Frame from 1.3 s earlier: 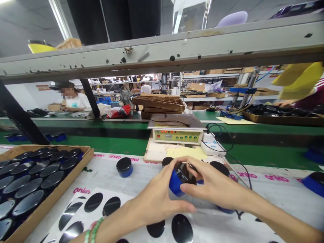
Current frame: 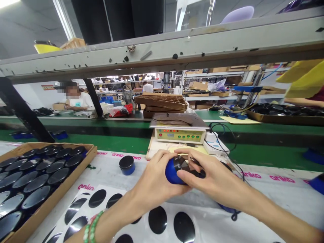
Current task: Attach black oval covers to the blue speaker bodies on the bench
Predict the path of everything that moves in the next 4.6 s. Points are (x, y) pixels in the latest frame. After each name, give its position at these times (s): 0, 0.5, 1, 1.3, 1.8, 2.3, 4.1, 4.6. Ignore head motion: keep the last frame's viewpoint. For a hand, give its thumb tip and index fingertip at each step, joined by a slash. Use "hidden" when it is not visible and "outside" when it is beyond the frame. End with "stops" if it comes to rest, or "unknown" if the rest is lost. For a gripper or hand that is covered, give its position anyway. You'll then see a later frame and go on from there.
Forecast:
blue speaker with black top: (186, 175) (189, 175) (189, 175) (181, 170) (178, 169) stops
blue speaker with black top: (177, 170) (156, 163) (139, 164) stops
blue speaker with black top: hidden outside outside outside outside (246, 181) (206, 185) (213, 195)
black charging cable: (242, 177) (242, 206) (263, 230) (263, 237) (276, 209) (306, 241) (261, 225) (271, 194)
left hand: (186, 184)/(184, 157) (160, 170)/(157, 158) (170, 176)/(166, 155) (187, 180)/(185, 159) (181, 171)/(177, 153) (256, 206)/(236, 154) (215, 215)/(193, 157) (212, 216)/(245, 236)
right hand: (179, 169)/(187, 169) (195, 152)/(197, 147) (201, 178)/(203, 171) (200, 179)/(203, 174) (287, 155)/(293, 151) (230, 161)/(254, 174) (239, 231)/(221, 198) (229, 214)/(201, 201)

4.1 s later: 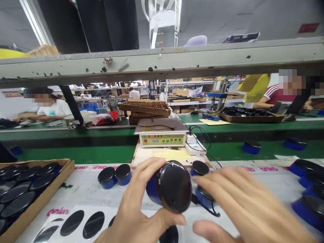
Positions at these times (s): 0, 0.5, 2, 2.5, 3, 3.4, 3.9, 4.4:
blue speaker with black top: (170, 186) (180, 194) hidden (177, 192) stops
blue speaker with black top: (252, 147) (252, 147) (252, 147) (238, 144) (173, 180) (165, 190) (171, 192) hidden
black charging cable: (215, 213) (223, 185) (232, 180) (241, 185) (209, 152) (218, 167) (225, 179) (223, 179)
left hand: (182, 213)/(163, 162) (180, 215)/(203, 226) unknown
right hand: (198, 223)/(189, 196) (195, 210)/(173, 202) (233, 210)/(252, 223) (229, 140)/(234, 140) (203, 171)/(210, 188) (206, 187)/(200, 202) (193, 197)/(184, 201) (198, 205)/(193, 220)

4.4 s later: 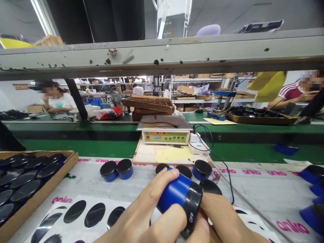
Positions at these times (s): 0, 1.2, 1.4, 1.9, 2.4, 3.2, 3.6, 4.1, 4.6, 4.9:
blue speaker with black top: (162, 169) (162, 169) (162, 169) (163, 174) (165, 169) (139, 186) (113, 185) (107, 187) stops
blue speaker with black top: (210, 188) (210, 188) (210, 191) (219, 193) (218, 193) (218, 193) (218, 193) (218, 188) (220, 183) (202, 199)
blue speaker with black top: hidden (163, 184) (200, 206) (196, 196) stops
black charging cable: (230, 181) (229, 176) (227, 176) hidden hidden (240, 210) (239, 207) (282, 233) outside (228, 172)
right hand: (202, 206)/(195, 221) (243, 201)/(255, 211) (214, 199)/(216, 193) (201, 176)/(203, 173) (180, 168)/(181, 159) (180, 165)/(186, 166) (183, 173)/(177, 162) (214, 185)/(214, 175) (225, 186)/(215, 165) (200, 195)/(190, 171)

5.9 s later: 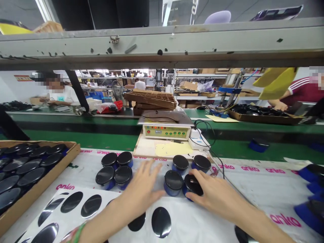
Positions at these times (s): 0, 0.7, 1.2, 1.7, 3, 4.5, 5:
blue speaker with black top: (192, 186) (213, 185) stops
blue speaker with black top: (259, 145) (259, 145) (259, 145) hidden (171, 190) (151, 175) (174, 179)
black charging cable: (223, 169) (267, 233) (248, 183) hidden (234, 180) hidden hidden
left hand: (157, 189)/(159, 165) (200, 183)/(189, 158) (181, 174)/(181, 158) (187, 146)/(194, 144) (189, 213)/(180, 164) (157, 183)/(159, 162) (173, 193)/(173, 165)
right hand: (192, 191)/(191, 176) (218, 174)/(219, 180) (260, 141)/(267, 140) unknown

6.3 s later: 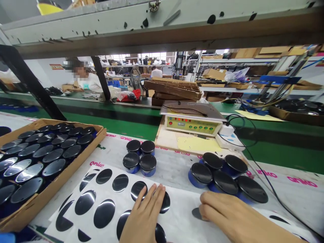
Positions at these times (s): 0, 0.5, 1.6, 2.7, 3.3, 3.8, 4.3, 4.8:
blue speaker with black top: (213, 162) (213, 162) (213, 162) (213, 162) (213, 162) (213, 161) (208, 161) (233, 156)
blue speaker with black top: (223, 184) (223, 184) hidden hidden (206, 177) (225, 186) stops
blue speaker with black top: (200, 175) (200, 175) (229, 183) (212, 179) (163, 155) stops
glossy black oval cover: (200, 213) (246, 184) (244, 146) (213, 146) (242, 148) (240, 149) (234, 140) (264, 128)
left hand: outside/(165, 189) (179, 224)/(177, 187) (242, 203)/(240, 173) (223, 193)/(212, 164) (217, 192)/(216, 168) (228, 178)/(231, 165) (217, 170)/(216, 152) (263, 178)/(236, 134)
right hand: (206, 215)/(200, 219) (246, 188)/(246, 190) (261, 148)/(259, 153) (243, 149)/(240, 153) (251, 144)/(251, 153) (249, 147)/(245, 154) (242, 137)/(234, 138) (289, 129)/(273, 138)

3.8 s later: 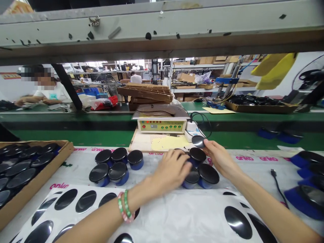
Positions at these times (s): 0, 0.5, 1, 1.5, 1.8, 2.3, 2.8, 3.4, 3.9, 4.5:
blue speaker with black top: (179, 156) (177, 157) (183, 149) (169, 173) (158, 194) (142, 234) (139, 230) (136, 230) (129, 225) (128, 223)
glossy black oval cover: (199, 141) (195, 135) (197, 123) (157, 141) (142, 165) (128, 219) (112, 222) (110, 219) (120, 219) (122, 219)
left hand: (188, 169)/(190, 157) (182, 164)/(180, 147) (194, 163)/(178, 130) (156, 179)/(166, 158) (156, 214)/(149, 177) outside/(142, 207) outside/(142, 207) outside/(141, 206) outside/(142, 205) outside/(148, 207)
right hand: (203, 138)/(202, 145) (198, 131)/(194, 133) (205, 121)/(200, 130) (172, 135)/(172, 143) (161, 158)/(159, 166) (163, 205)/(165, 220) (156, 217)/(155, 230) (151, 218)/(154, 231) (150, 216)/(155, 232) (152, 217)/(162, 233)

